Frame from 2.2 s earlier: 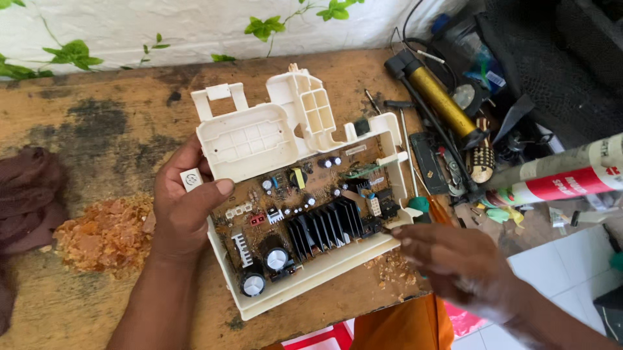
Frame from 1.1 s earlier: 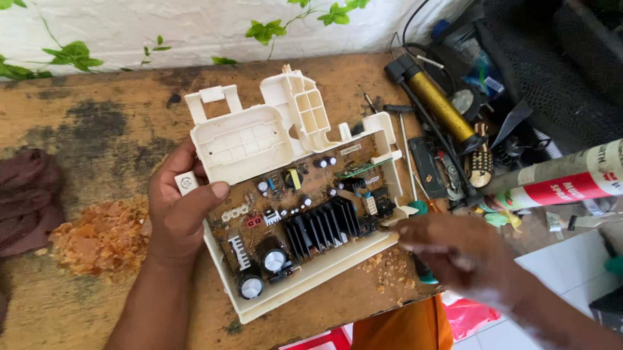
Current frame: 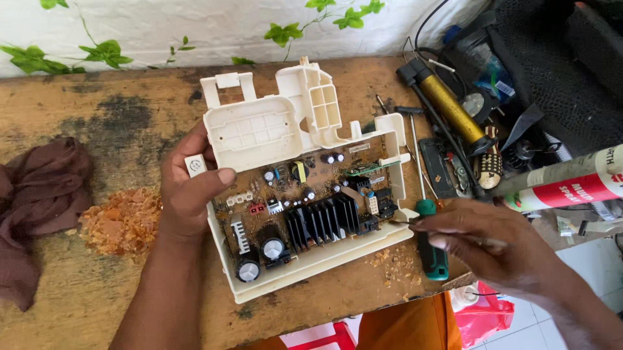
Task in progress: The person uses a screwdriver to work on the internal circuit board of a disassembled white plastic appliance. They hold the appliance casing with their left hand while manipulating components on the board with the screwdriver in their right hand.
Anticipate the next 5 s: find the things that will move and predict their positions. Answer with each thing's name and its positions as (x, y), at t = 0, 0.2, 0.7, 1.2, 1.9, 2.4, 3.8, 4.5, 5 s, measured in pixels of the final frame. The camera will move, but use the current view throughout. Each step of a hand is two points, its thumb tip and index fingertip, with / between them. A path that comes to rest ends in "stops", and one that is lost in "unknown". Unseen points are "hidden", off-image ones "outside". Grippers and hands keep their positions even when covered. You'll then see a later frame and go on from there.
thin metal screwdriver-like tool: (450, 233) (442, 259) (426, 246) (406, 231) (400, 237) (400, 234) hidden (402, 218) (402, 215)
right hand: (434, 244)/(418, 226) (438, 262)/(407, 254) (446, 268)/(433, 265) (446, 226)/(416, 227) (439, 269)/(413, 238) (445, 256)/(405, 233) (445, 233)/(431, 223) (448, 247)/(428, 227) (425, 247)/(431, 240)

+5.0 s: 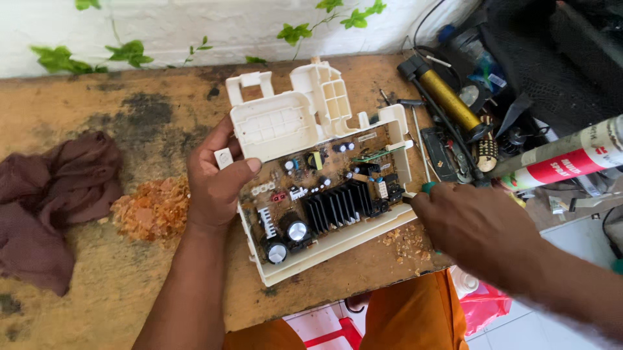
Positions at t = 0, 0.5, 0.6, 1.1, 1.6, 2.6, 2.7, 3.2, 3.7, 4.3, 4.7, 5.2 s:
thin metal screwdriver-like tool: (409, 197) (456, 203) (470, 204) (444, 197) (439, 242) (433, 228) (449, 206) (462, 201) (453, 204) (455, 202) (509, 195) (421, 214)
right hand: (433, 224)/(437, 218) (444, 199)/(434, 202) (454, 193)/(446, 194) (426, 209)/(426, 205) (433, 250)/(431, 243) (428, 239)/(425, 233) (441, 210)/(431, 210) (456, 204)/(455, 197) (445, 210)/(439, 208) (462, 215)/(446, 201) (511, 200)/(476, 185) (454, 230)/(431, 217)

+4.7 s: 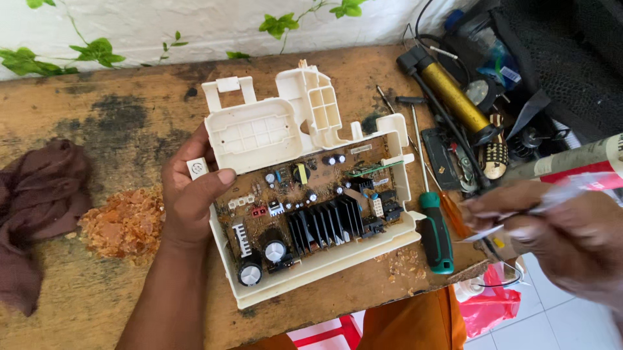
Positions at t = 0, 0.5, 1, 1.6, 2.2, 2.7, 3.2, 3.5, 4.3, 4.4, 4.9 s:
thin metal screwdriver-like tool: (516, 220) (418, 227) (409, 225) (405, 229) (397, 222) (444, 228) (423, 219) (413, 214) (394, 223) (394, 221) (416, 230)
left hand: (228, 176)/(227, 117) (230, 176)/(231, 116) (228, 178)/(226, 118) (231, 174)/(230, 115) (230, 173)/(231, 116) (224, 176)/(226, 114) (218, 181)/(217, 112) (218, 184)/(213, 111) (219, 180)/(216, 109) (220, 177)/(218, 108) (219, 177)/(220, 114)
right hand: (517, 227)/(477, 204) (454, 246)/(429, 231) (446, 239)/(425, 221) (443, 243)/(421, 227) (426, 228)/(407, 217) (488, 228)/(435, 218) (442, 242)/(423, 221) (451, 208)/(412, 209) (440, 235)/(409, 228) (465, 249)/(406, 218) (459, 245)/(410, 236)

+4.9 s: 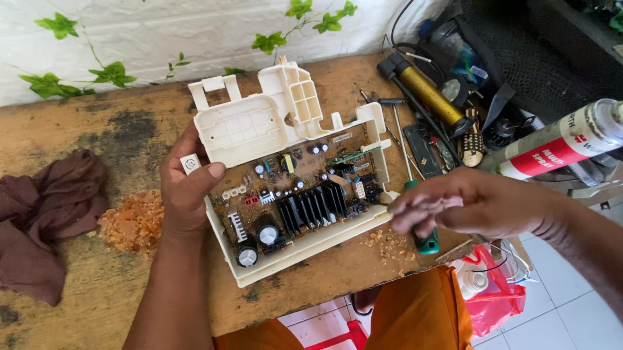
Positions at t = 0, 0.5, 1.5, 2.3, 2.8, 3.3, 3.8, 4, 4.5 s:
thin metal screwdriver-like tool: (401, 214) (425, 219) (433, 207) (465, 206) (439, 183) (429, 201) (444, 198) (422, 202) (425, 216)
right hand: (435, 220)/(392, 216) (416, 229)/(407, 212) (431, 212)/(412, 205) (453, 216)/(434, 204) (416, 190)/(410, 205) (419, 207)/(411, 200) (427, 205)/(414, 210) (410, 207)/(400, 205) (414, 221)/(403, 210)

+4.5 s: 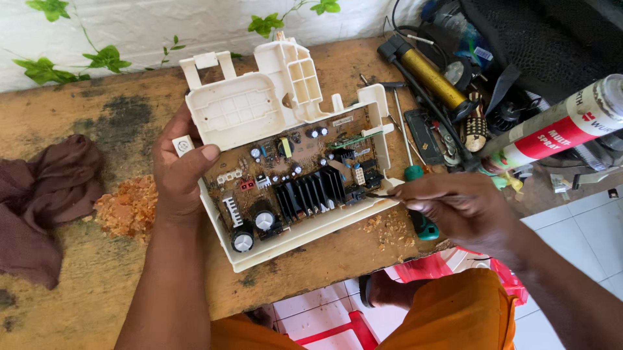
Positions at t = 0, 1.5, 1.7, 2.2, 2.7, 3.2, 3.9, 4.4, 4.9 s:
thin metal screwdriver-like tool: (423, 200) (436, 189) (425, 185) (430, 205) (418, 199) (417, 180) (417, 192) (410, 226) (403, 199)
right hand: (413, 205)/(401, 193) (426, 197)/(412, 185) (418, 181)/(406, 189) (427, 211)/(420, 195) (404, 204)/(398, 214) (407, 183)/(395, 189) (407, 201)/(392, 196) (408, 219)/(394, 228) (390, 204)/(376, 199)

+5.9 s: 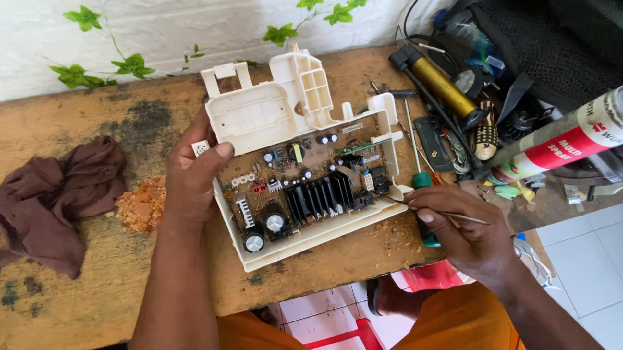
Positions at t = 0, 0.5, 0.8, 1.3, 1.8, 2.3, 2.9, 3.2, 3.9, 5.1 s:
thin metal screwdriver-like tool: (438, 212) (434, 223) (430, 217) (463, 213) (430, 190) (432, 197) (442, 183) (445, 173) (447, 177) (446, 182)
left hand: (229, 149)/(224, 99) (244, 160)/(228, 124) (232, 166)/(211, 130) (236, 171)/(217, 132) (243, 189)/(224, 132) (244, 184)/(227, 130) (244, 181)/(227, 130) (241, 182)/(222, 132) stops
right hand: (423, 212)/(413, 208) (409, 220)/(404, 207) (408, 214)/(403, 209) (434, 212)/(429, 202) (415, 188)/(409, 178) (410, 194)/(405, 188) (416, 181)/(414, 172) (419, 167)/(415, 167) (425, 167)/(416, 175) (415, 183)/(418, 200)

